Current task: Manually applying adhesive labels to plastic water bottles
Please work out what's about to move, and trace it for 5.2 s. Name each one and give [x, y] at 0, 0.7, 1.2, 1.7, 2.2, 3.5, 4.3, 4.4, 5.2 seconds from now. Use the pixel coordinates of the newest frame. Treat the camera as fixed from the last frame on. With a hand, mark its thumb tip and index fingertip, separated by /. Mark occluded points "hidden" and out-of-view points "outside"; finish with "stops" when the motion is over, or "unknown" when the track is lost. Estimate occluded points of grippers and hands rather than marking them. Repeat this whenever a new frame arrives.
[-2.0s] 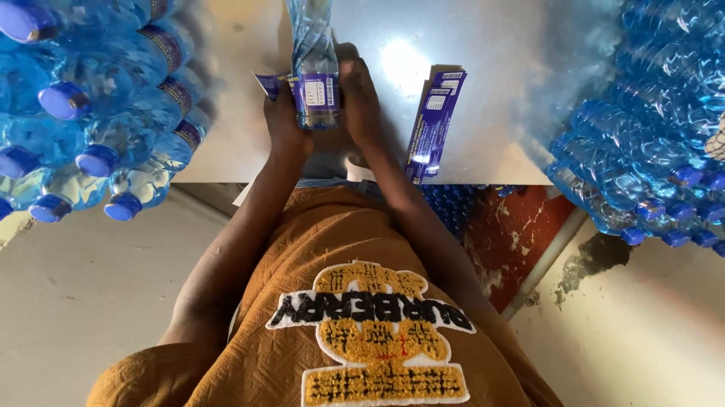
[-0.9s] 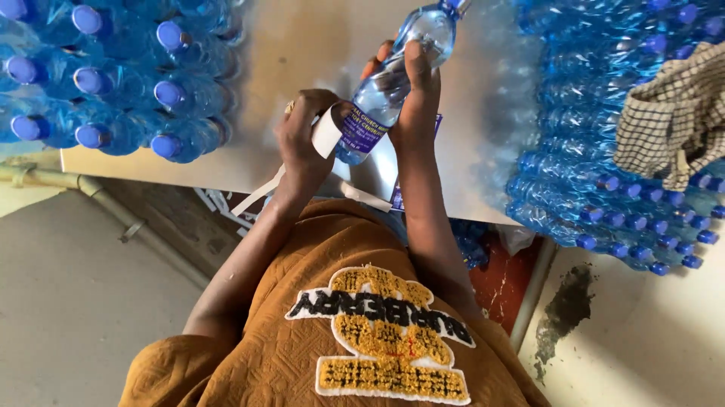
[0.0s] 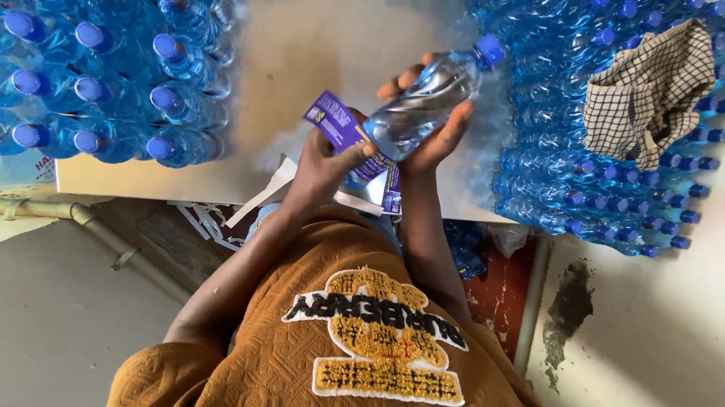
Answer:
clear water bottle with blue cap: [419, 110] [427, 109] [426, 104] [430, 113] [462, 145] [378, 72] hidden hidden hidden
purple adhesive label: [349, 138] [368, 145] [382, 162] [371, 139] [398, 183] hidden hidden hidden hidden
stack of purple labels: [392, 190] [392, 190] [392, 190] [392, 190] [392, 190] [392, 190] [403, 171] [402, 171] [408, 161]
left hand: [374, 147]/[364, 123] [371, 136]/[359, 129] [392, 192]/[378, 187] [367, 93]/[346, 92] [400, 149]/[406, 143] [356, 121]/[343, 61] outside outside [282, 211]/[283, 200]
right hand: [471, 105]/[428, 64] [494, 107]/[455, 65] [440, 82]/[473, 66] [456, 96]/[444, 73] [545, 128]/[505, 70] [350, 122]/[375, 76] [411, 144]/[424, 133] [406, 155]/[418, 149] [417, 139]/[427, 130]

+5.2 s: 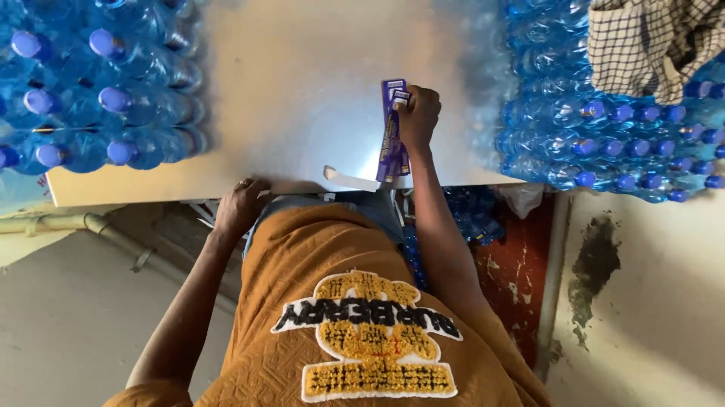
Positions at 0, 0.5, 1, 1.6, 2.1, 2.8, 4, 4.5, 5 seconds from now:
purple adhesive label: [392, 136] [382, 131] [398, 128] [413, 139] [461, 156] [347, 246] [236, 266] [338, 285] [526, 268]
white backing paper strip: [351, 180] [368, 202] hidden hidden hidden hidden hidden hidden hidden
left hand: [271, 196]/[271, 184] [345, 199]/[343, 195] [390, 140]/[388, 122] [415, 122]/[410, 110] [457, 146]/[455, 149] [383, 240]/[384, 240] [195, 261]/[202, 251] [351, 274]/[341, 255] [326, 236]/[323, 225]
right hand: [401, 101]/[410, 90] [418, 101]/[415, 97] [427, 104]/[420, 104] [432, 124]/[422, 132] [469, 162]/[470, 147] [388, 248]/[396, 225] [341, 245]/[344, 236] [344, 275]/[344, 266] [568, 310]/[558, 316]

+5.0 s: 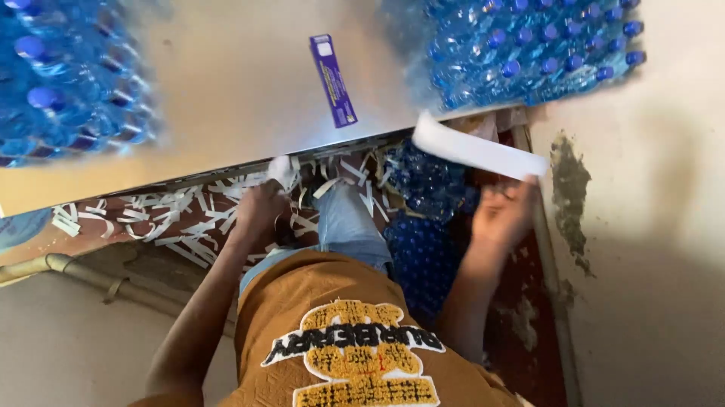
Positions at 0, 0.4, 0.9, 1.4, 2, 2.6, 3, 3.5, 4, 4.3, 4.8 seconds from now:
clear water bottle with blue cap: hidden [443, 66] [375, 58] [360, 50] [360, 50] [360, 50] [360, 50] [354, 52] [348, 32] [337, 30] [347, 8]
purple adhesive label: [478, 151] [504, 137] [417, 35] [365, 44] [354, 51] [345, 65] [345, 62] [343, 63] [336, 39] [328, 37] [328, 2]
left hand: [287, 194]/[284, 187] [451, 91]/[443, 62] [383, 70]/[372, 62] [369, 29]/[354, 26] [355, 38]/[343, 40] [347, 45]/[331, 49] [347, 43]/[335, 47] [348, 66]/[325, 44] [332, 48]/[333, 47] [314, 42]/[322, 51] outside/[321, 4]
right hand: [529, 176]/[523, 187] [524, 160]/[515, 159] [435, 66]/[447, 58] [381, 54]/[394, 54] [391, 64]/[384, 73] [383, 82]/[377, 88] [379, 78]/[375, 85] [363, 75]/[373, 77] [370, 31]/[364, 31] [350, 41]/[345, 29] outside

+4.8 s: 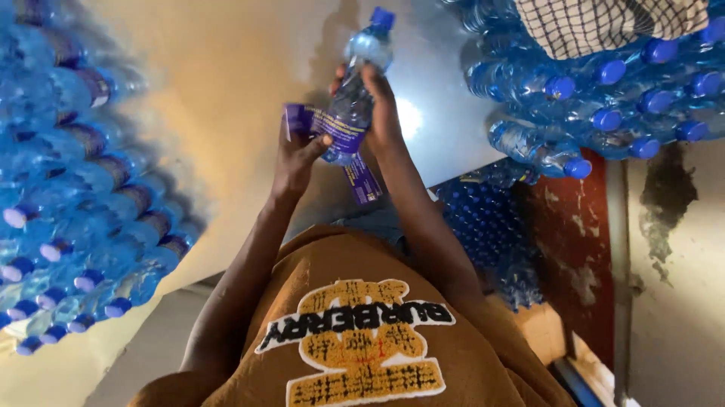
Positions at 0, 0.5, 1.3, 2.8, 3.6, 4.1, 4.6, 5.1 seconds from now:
clear water bottle with blue cap: [356, 88] [382, 124] [377, 165] hidden hidden hidden hidden hidden
purple adhesive label: [328, 127] [314, 173] [310, 228] hidden hidden hidden hidden hidden
purple adhesive label: hidden hidden hidden [359, 150] [372, 171] [415, 206] [398, 168] [439, 229]
left hand: [330, 135]/[321, 119] [342, 185]/[315, 147] [284, 210]/[307, 194] [218, 155]/[179, 150] [369, 147]/[372, 138] [403, 191]/[407, 188] [386, 161]/[381, 149] [454, 203]/[451, 197]
right hand: [365, 68]/[345, 65] [444, 113]/[361, 97] [417, 161]/[363, 138] [362, 137]/[368, 141] [386, 177]/[377, 158] [421, 218]/[423, 191] [417, 220]/[419, 210] [482, 231]/[489, 215]

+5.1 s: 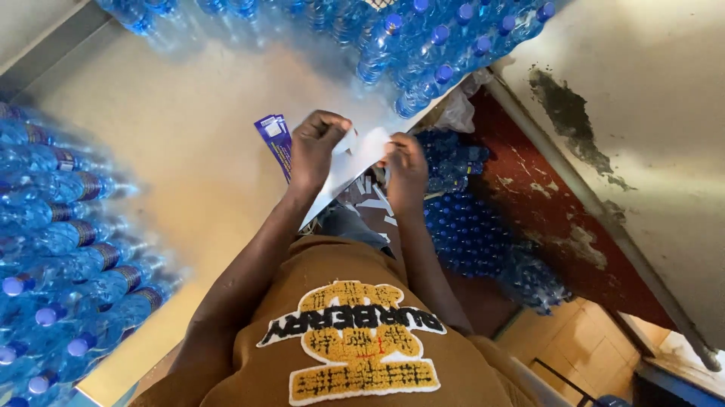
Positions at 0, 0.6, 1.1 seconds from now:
clear water bottle with blue cap: [376, 54] [376, 66] [337, 144]
purple adhesive label: [357, 161] [585, 196] [382, 147]
white backing paper strip: [347, 140] [323, 201] [323, 201]
left hand: [350, 124]/[347, 123] [387, 90]/[363, 57] [350, 159]/[335, 144]
right hand: [392, 149]/[394, 140] [573, 224]/[571, 216] [395, 163]/[411, 150]

